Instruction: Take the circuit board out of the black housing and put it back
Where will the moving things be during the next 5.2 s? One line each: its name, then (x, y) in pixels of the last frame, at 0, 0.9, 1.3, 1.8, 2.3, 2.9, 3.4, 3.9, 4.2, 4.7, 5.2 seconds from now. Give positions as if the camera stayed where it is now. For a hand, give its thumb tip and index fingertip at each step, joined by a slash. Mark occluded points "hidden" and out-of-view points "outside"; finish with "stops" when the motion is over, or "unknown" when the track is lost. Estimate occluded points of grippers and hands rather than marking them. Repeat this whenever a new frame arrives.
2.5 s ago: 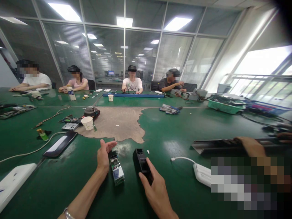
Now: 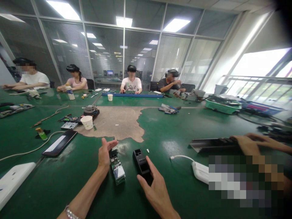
black plastic housing: (142, 165) (122, 162) (116, 164) (117, 169) (117, 168) (141, 161) (143, 164) (138, 161) (122, 162) (116, 164) (118, 169)
right hand: (143, 174)/(148, 157) (123, 175)/(128, 155) (117, 178)/(121, 157) (119, 186)/(124, 162) (119, 182)/(122, 161) (143, 169)/(147, 156) (144, 174)/(150, 157) (141, 172)/(145, 156) (125, 175)/(129, 155) (118, 180)/(121, 158) (119, 187)/(124, 161)

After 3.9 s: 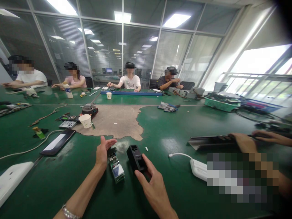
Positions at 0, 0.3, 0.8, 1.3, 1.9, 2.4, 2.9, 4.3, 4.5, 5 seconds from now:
black plastic housing: (136, 160) (120, 161) (114, 163) (116, 168) (116, 161) (139, 159) (140, 163) (115, 167) (116, 169) (117, 161)
right hand: (139, 170)/(143, 155) (122, 174)/(127, 154) (116, 179)/(119, 157) (117, 185)/(122, 160) (117, 178)/(122, 156) (140, 168)/(144, 152) (140, 172)/(146, 155) (119, 184)/(119, 162) (119, 187)/(121, 162) (120, 178)/(124, 157)

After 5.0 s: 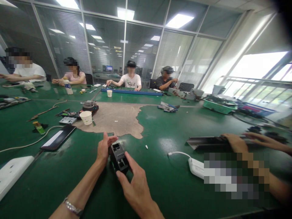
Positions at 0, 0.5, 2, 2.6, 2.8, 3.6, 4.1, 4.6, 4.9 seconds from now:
black plastic housing: (119, 157) (142, 159) (118, 160) (119, 165) (118, 160) (143, 163) (142, 161) (142, 160) (127, 161)
left hand: (106, 133)/(117, 138) (106, 133)/(117, 138) (105, 132)/(116, 137) (106, 132)/(117, 138) (106, 132)/(117, 138) (106, 133)/(117, 138) (106, 133)/(117, 138) (104, 134)/(117, 139) (98, 136)/(113, 139)
right hand: (122, 173)/(126, 153) (143, 166)/(147, 152) (121, 178)/(124, 157) (121, 181)/(124, 159) (122, 178)/(126, 158) (145, 173)/(149, 158) (145, 174)/(149, 157) (145, 172)/(148, 155) (130, 175)/(134, 153)

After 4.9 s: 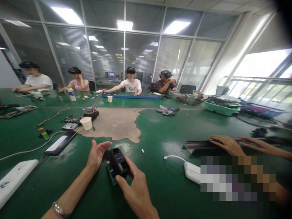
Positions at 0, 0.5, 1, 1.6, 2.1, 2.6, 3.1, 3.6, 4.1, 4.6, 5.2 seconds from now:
black plastic housing: (119, 163) (112, 165) (113, 168) (112, 163) (131, 156) (134, 164) (128, 158) (111, 161) (111, 169) (112, 168) (133, 158)
right hand: (121, 176)/(126, 156) (116, 182)/(118, 160) (116, 187)/(119, 164) (114, 181)/(118, 160) (132, 165)/(138, 151) (135, 174)/(141, 158) (128, 170)/(134, 154) (112, 176)/(117, 156) (113, 184)/(118, 162) (113, 182)/(116, 160) (132, 167)/(139, 153)

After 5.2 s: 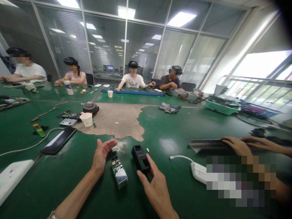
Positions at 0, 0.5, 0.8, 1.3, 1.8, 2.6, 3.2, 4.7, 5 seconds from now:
black plastic housing: (141, 160) (143, 165) (143, 164) (124, 163) (118, 168) (119, 173) (136, 156) (143, 151) (137, 146)
green circuit board with small screen: (119, 173) (119, 173) (119, 173) (119, 173) (119, 173) (119, 173) (119, 173) (126, 155) (123, 148)
left hand: (99, 140)/(115, 141) (99, 140)/(115, 141) (99, 140)/(115, 140) (97, 139)/(113, 139) (96, 139)/(113, 140) (97, 139)/(113, 140) (98, 139)/(113, 140) (130, 166)/(121, 138) (126, 158)/(119, 133)
right hand: (141, 170)/(147, 154) (145, 176)/(151, 158) (144, 173)/(149, 156) (126, 177)/(130, 155) (119, 186)/(124, 161) (122, 189)/(126, 165) (136, 169)/(143, 150) (143, 161)/(148, 143) (137, 154)/(142, 138)

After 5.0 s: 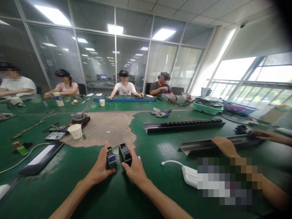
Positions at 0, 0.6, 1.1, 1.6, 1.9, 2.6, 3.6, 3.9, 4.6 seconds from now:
black plastic housing: (125, 155) (123, 150) (109, 152) (109, 157) (109, 157) (125, 149) (126, 150) (111, 151) (110, 158)
left hand: (115, 169)/(106, 143) (93, 153)/(89, 145) (91, 152)/(89, 144) (90, 150)/(90, 144) (94, 150)/(93, 143) (95, 151)/(97, 145) (93, 151)/(95, 145) stops
right hand: (125, 163)/(130, 146) (123, 158)/(130, 143) (107, 160)/(113, 144) (108, 167)/(112, 149) (108, 167)/(113, 150) (124, 154)/(129, 142) (124, 156)/(130, 144) (110, 159)/(117, 143) (109, 167)/(114, 150)

